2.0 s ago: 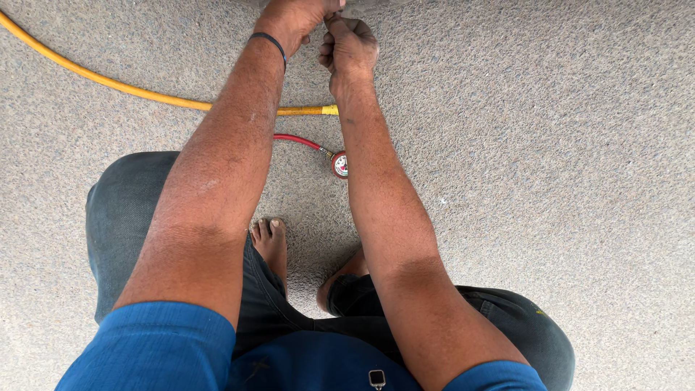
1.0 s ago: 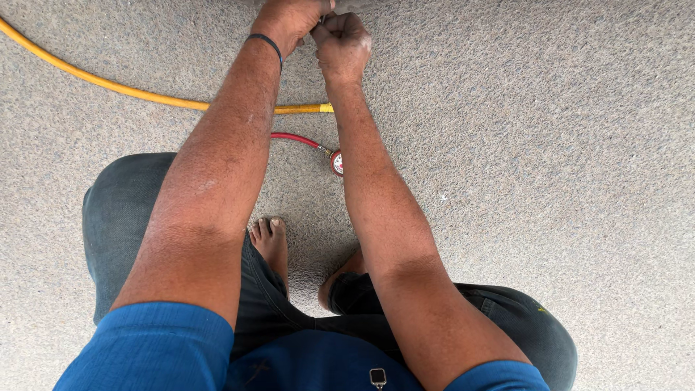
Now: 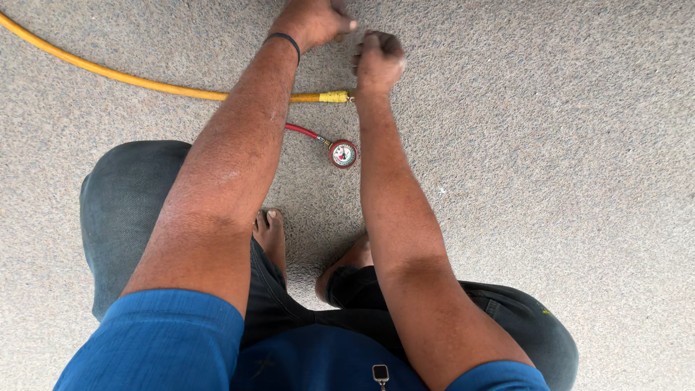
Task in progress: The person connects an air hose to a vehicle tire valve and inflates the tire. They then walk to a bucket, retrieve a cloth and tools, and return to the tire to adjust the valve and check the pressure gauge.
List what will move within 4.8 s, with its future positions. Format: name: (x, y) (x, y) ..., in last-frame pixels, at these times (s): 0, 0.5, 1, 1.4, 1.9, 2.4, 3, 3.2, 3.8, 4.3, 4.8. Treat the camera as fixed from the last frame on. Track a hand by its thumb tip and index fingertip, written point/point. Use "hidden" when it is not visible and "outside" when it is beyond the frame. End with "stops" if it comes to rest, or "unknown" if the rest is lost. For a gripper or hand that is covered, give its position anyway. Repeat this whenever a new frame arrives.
tiny metal valve core: hidden hidden hidden hidden outside outside outside outside outside (320, 1) outside
left hand: (353, 25)/(344, 26) (295, 29)/(288, 24) (297, 46)/(289, 28) (303, 35)/(316, 29) outside outside outside outside outside outside (316, 0)/outside
right hand: (370, 36)/(367, 35) (414, 20)/(409, 30) (310, 47)/(305, 21) (331, 43)/(328, 30) (335, 6)/outside (340, 7)/outside (340, 5)/outside (340, 8)/(336, 2) (337, 6)/(332, 4) (321, 18)/(322, 16) (309, 26)/(313, 1)

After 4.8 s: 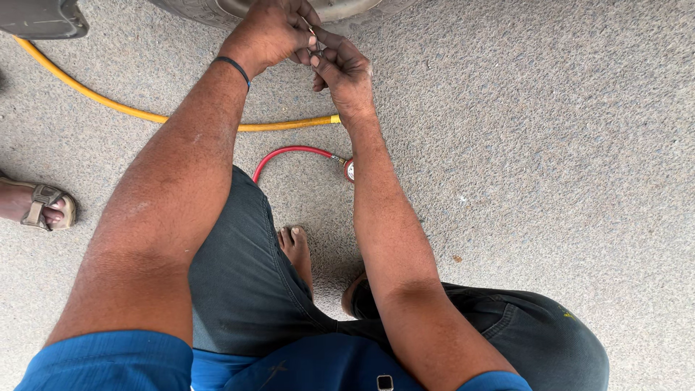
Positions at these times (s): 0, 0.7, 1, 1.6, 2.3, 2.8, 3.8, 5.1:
small metal cross-shaped valve tool: (318, 52) (321, 51) (330, 37) (328, 23) (328, 27) (328, 30) (331, 30) (330, 23)
tiny metal valve core: (308, 26) (321, 28) (328, 21) (327, 12) hidden hidden hidden hidden
left hand: (313, 34)/(313, 19) (323, 31)/(320, 30) (323, 27)/(327, 24) (319, 18)/(328, 19) (332, 24)/(323, 25) (326, 15)/(328, 35) (331, 12)/(327, 31) (328, 8)/(332, 28)
right hand: (310, 57)/(312, 35) (316, 49)/(319, 36) (325, 39)/(325, 27) (327, 29)/(327, 13) (325, 43)/(325, 42) (333, 35)/(320, 37) (331, 33)/(317, 38) (333, 24)/(316, 28)

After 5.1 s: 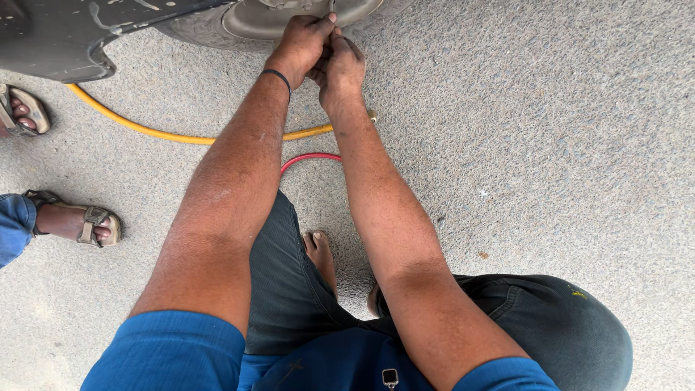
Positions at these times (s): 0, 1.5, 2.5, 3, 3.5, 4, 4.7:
left hand: (331, 16)/(337, 34) (332, 19)/(333, 32) (333, 17)/(330, 26) (340, 21)/(335, 32) (342, 28)/(338, 42) (332, 19)/(334, 39) (335, 16)/(334, 41)
right hand: (337, 30)/(322, 36) (336, 43)/(325, 43) (335, 44)/(325, 43) (337, 42)/(327, 39) (334, 45)/(327, 46) (333, 40)/(327, 45) (331, 39)/(324, 44)

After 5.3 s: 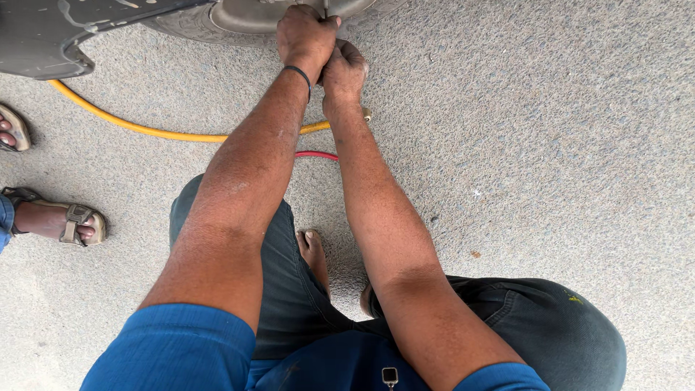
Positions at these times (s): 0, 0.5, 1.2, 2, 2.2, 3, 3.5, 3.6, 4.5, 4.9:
yellow air hose with brass chuck: (187, 137) (187, 137) (215, 139) (167, 118) (165, 97) (165, 85) (166, 80) (165, 83) (173, 82) (171, 82)
left hand: (337, 19)/(326, 29) (334, 21)/(331, 34) (341, 129)/(338, 113) (297, 65)/(293, 58) (290, 49)/(285, 45) (297, 36)/(298, 15) (295, 26)/(295, 17) (296, 26)/(296, 17) (297, 32)/(298, 17) (296, 26)/(298, 13)
right hand: (330, 46)/(324, 45) (330, 44)/(323, 47) (384, 69)/(383, 81) (336, 23)/(333, 39) (330, 13)/(326, 27) (329, 14)/(325, 18) (320, 16)/(322, 16) (320, 17)/(322, 18) (322, 22)/(325, 23) (318, 13)/(322, 16)

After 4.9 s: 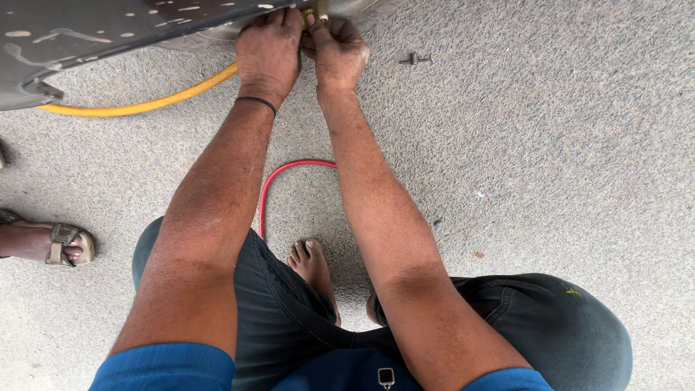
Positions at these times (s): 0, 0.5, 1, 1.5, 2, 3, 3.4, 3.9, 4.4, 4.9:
left hand: (290, 33)/(292, 19) (288, 34)/(288, 19) (288, 36)/(289, 22) (292, 31)/(290, 24) (295, 29)/(291, 21) (303, 30)/(304, 14) (301, 32)/(305, 10) (303, 29)/(306, 9) (297, 28)/(301, 7) (301, 29)/(303, 16)
right hand: (313, 19)/(318, 22) (314, 22)/(318, 25) (312, 22)/(316, 26) (310, 25)/(317, 28) (310, 27)/(316, 30) (314, 26)/(318, 23) (310, 24)/(315, 24) (312, 29)/(322, 43) (311, 26)/(318, 33) (318, 27)/(320, 26)

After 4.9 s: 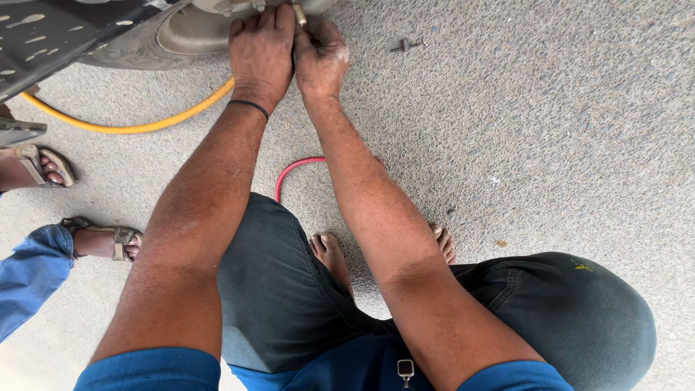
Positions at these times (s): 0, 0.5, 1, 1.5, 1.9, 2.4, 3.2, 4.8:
yellow air hose with brass chuck: (163, 124) (164, 119) (173, 115) (178, 119) (179, 112) (182, 111) stops
left hand: (282, 32)/(281, 20) (285, 27)/(283, 11) (284, 29)/(285, 8) (287, 30)/(287, 4) (285, 27)/(287, 2) (284, 27)/outside (278, 31)/(284, 7) (300, 37)/(293, 27)
right hand: (298, 27)/(301, 25) (296, 23)/(300, 28) (336, 30)/(337, 30) outside outside outside outside (470, 13)/outside

